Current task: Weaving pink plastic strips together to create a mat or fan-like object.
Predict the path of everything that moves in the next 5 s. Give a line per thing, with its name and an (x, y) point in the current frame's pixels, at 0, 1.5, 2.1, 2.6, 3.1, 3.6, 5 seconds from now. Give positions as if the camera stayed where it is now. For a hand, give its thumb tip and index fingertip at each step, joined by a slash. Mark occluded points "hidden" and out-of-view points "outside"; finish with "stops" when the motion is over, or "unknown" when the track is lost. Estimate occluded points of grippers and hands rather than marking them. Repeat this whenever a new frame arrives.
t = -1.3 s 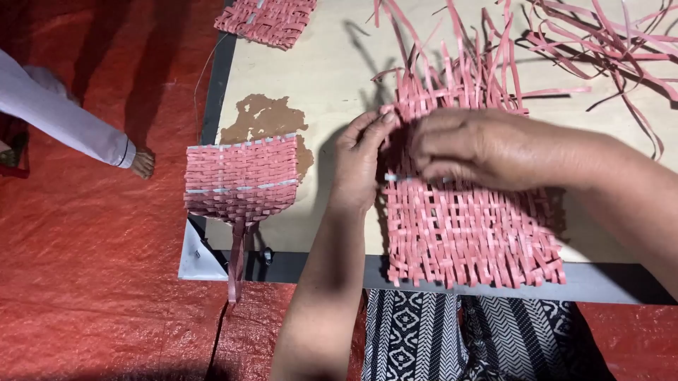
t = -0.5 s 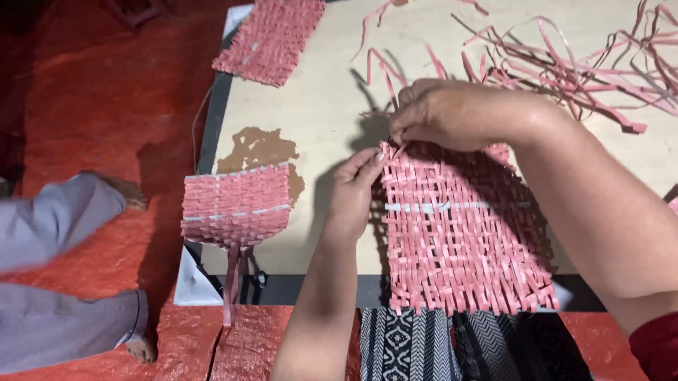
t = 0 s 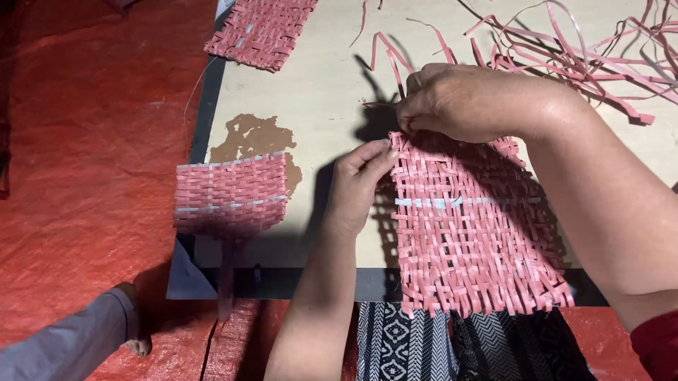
unfinished pink woven mat: (474, 212) (493, 223) (488, 220) (495, 224) (489, 225) (486, 228) (472, 229)
left hand: (396, 155)/(394, 142) (406, 166)/(406, 153) (404, 163)/(401, 150) (411, 167)/(409, 156) (407, 167)/(408, 157) (408, 165)/(409, 157) (408, 154)/(406, 152)
right hand: (408, 129)/(416, 136) (412, 140)/(393, 131) (429, 139)/(420, 129) (430, 143)/(431, 135) (419, 180)/(412, 159) (401, 193)/(412, 186) (427, 242)/(400, 237)

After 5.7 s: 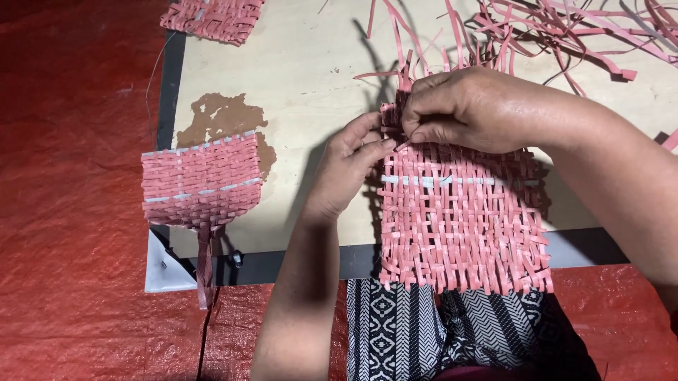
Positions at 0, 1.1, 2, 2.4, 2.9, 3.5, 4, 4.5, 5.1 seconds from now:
unfinished pink woven mat: (462, 192) (471, 203) (474, 198) (470, 197) (465, 201) (472, 210) stops
left hand: (392, 143)/(396, 119) (390, 160)/(397, 149) (406, 176)/(407, 122) (398, 172)/(404, 128) (394, 168)/(389, 121) (399, 173)/(405, 138) (399, 166)/(398, 127) (404, 169)/(405, 130) (398, 164)/(397, 128)
right hand: (413, 143)/(413, 138) (406, 149)/(415, 146) (410, 136)/(410, 140) (410, 145)/(409, 142) (404, 137)/(392, 131) (409, 162)/(396, 154) (416, 140)/(412, 130) (414, 150)/(403, 145) (411, 158)/(400, 153)

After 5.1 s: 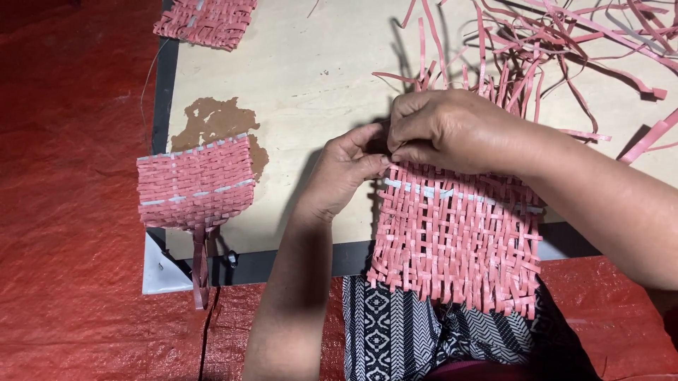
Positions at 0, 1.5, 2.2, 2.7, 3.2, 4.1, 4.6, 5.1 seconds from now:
unfinished pink woven mat: (460, 202) (456, 214) (453, 211) (450, 199) (449, 197) (438, 187) (441, 188) (443, 191)
left hand: (389, 161)/(388, 126) (383, 151)/(390, 123) (388, 141)/(382, 115) (381, 135)/(375, 108) (392, 155)/(376, 102) (373, 179)/(377, 154) (384, 213)/(372, 167) (383, 211)/(373, 165)
right hand: (400, 155)/(389, 151) (383, 183)/(384, 180) (410, 244)/(396, 229) (404, 208)/(382, 204) (390, 194)/(367, 181) (384, 179)/(372, 180) (393, 147)/(390, 143) (397, 159)/(372, 151)

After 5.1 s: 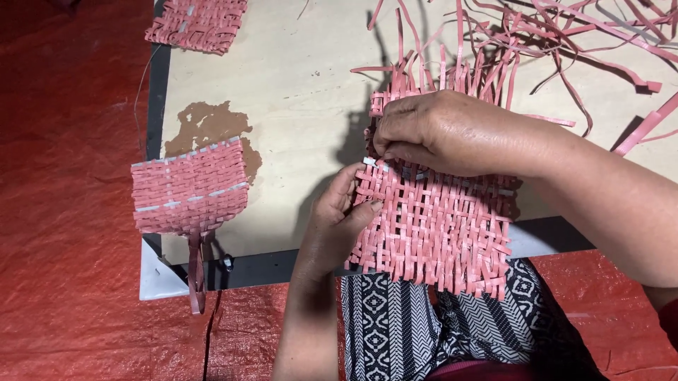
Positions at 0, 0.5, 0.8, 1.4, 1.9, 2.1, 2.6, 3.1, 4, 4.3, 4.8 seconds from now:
unfinished pink woven mat: (439, 185) (440, 184) (441, 184) (443, 195) (436, 190) (437, 190) (436, 183) (434, 187) (440, 195) (441, 193) (422, 210)
left hand: (380, 208)/(368, 162) (384, 206)/(374, 162) (385, 208)/(376, 165) (381, 211)/(384, 180) (378, 206)/(382, 168) (377, 209)/(382, 171) (376, 204)/(370, 160) (372, 210)/(367, 157) (384, 214)/(378, 163) (370, 180)/(373, 172) (349, 175)/(356, 170)
right hand: (392, 154)/(367, 147) (390, 142)/(364, 135) (387, 150)/(364, 145) (379, 167)/(380, 167) (390, 162)/(378, 160) (388, 163)/(378, 162) (388, 155)/(368, 134) (377, 161)/(356, 148) (367, 164)/(361, 136) (374, 153)/(367, 130) (443, 119)/(439, 101)

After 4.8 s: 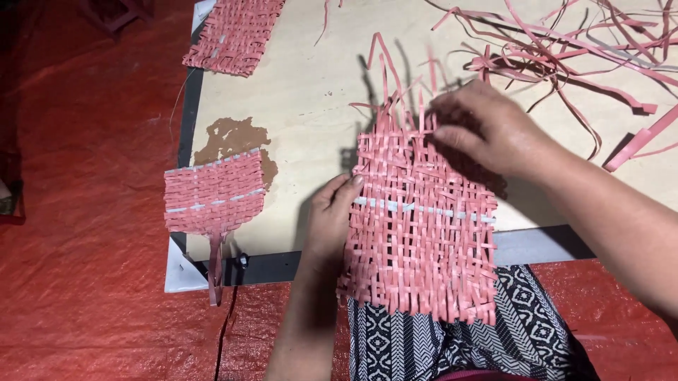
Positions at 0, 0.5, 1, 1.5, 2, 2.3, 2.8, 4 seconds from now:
unfinished pink woven mat: (422, 216) (422, 218) (435, 219) (423, 213) (423, 215) (426, 217) (429, 226) (430, 233)
left hand: (355, 182)/(362, 178) (346, 179)/(356, 181) (359, 203)/(359, 189) (359, 202)/(349, 197) (350, 197)/(348, 195) (357, 208)/(353, 202) (356, 205)/(357, 204) (372, 207)/(370, 196)
right hand: (442, 133)/(439, 118) (435, 133)/(428, 110) (434, 127)/(431, 110) (441, 120)/(438, 99) (435, 128)/(430, 105) (398, 176)/(420, 104) (384, 209)/(389, 123) (378, 215)/(374, 149)

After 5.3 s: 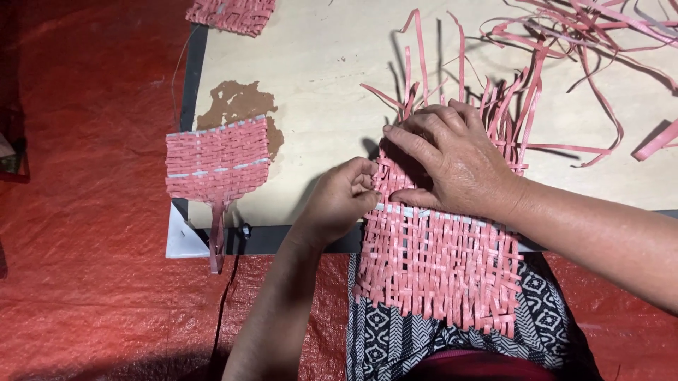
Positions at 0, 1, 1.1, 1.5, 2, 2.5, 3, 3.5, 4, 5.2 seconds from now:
unfinished pink woven mat: (445, 219) (442, 217) (443, 215) (443, 215) (444, 217) (441, 220) (447, 215) (433, 210) (406, 208) (407, 204)
left hand: (376, 195)/(380, 177) (401, 149)/(395, 121) (399, 157)/(396, 124) (396, 148)/(394, 121) (396, 153)/(396, 129) (392, 147)/(390, 123) (394, 144)/(381, 118) (431, 166)/(436, 107) (438, 170)/(435, 137) (438, 170)/(434, 144)
right hand: (393, 201)/(388, 128) (424, 128)/(419, 106) (417, 136)/(414, 107) (409, 140)/(408, 88) (409, 140)/(406, 109) (413, 138)/(403, 99) (409, 142)/(406, 122) (510, 151)/(464, 89) (449, 139)/(447, 127) (451, 118)/(445, 125)

